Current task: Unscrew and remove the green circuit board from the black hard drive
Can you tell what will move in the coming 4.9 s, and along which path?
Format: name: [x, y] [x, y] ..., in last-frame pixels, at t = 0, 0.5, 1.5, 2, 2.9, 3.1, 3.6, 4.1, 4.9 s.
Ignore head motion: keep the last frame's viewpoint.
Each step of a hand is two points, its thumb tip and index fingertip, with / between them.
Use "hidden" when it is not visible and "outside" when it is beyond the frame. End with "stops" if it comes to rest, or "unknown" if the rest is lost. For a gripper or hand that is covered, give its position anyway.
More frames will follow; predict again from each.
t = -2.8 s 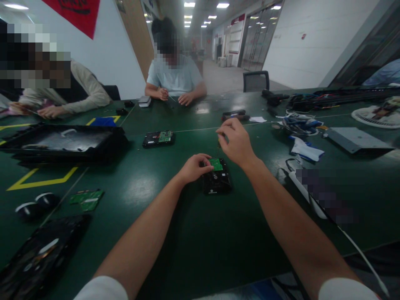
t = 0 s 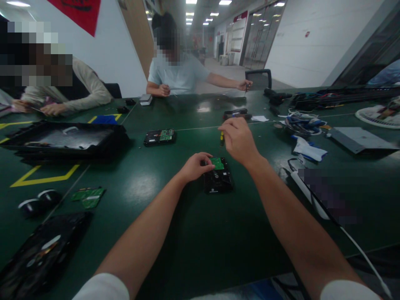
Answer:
right hand: [226, 131]/[216, 131] [220, 129]/[222, 130] [223, 126]/[222, 133] [226, 123]/[224, 132] [227, 122]/[221, 133] [222, 126]/[222, 134] [225, 123]/[219, 133] [225, 123]/[221, 135] [223, 126]/[225, 132]

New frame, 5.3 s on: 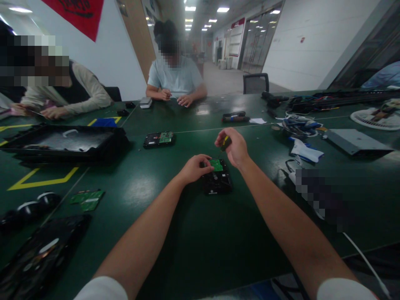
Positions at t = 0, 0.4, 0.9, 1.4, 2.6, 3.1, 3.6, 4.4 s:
yellow and black screwdriver: [223, 148] [222, 148] [222, 148] [222, 148] [293, 169] [286, 171] [256, 160] [244, 183]
left hand: [213, 168]/[210, 168] [213, 168]/[210, 168] [213, 168]/[210, 168] [213, 168]/[210, 168] [212, 165]/[210, 166] [212, 165]/[210, 165] [211, 162]/[209, 160] [203, 155]/[204, 156]
right hand: [225, 126]/[222, 134] [226, 125]/[220, 136] [221, 127]/[218, 137] [226, 123]/[220, 136] [313, 157]/[304, 162] [299, 156]/[297, 161] [246, 154]/[248, 149] [236, 160]/[230, 157]

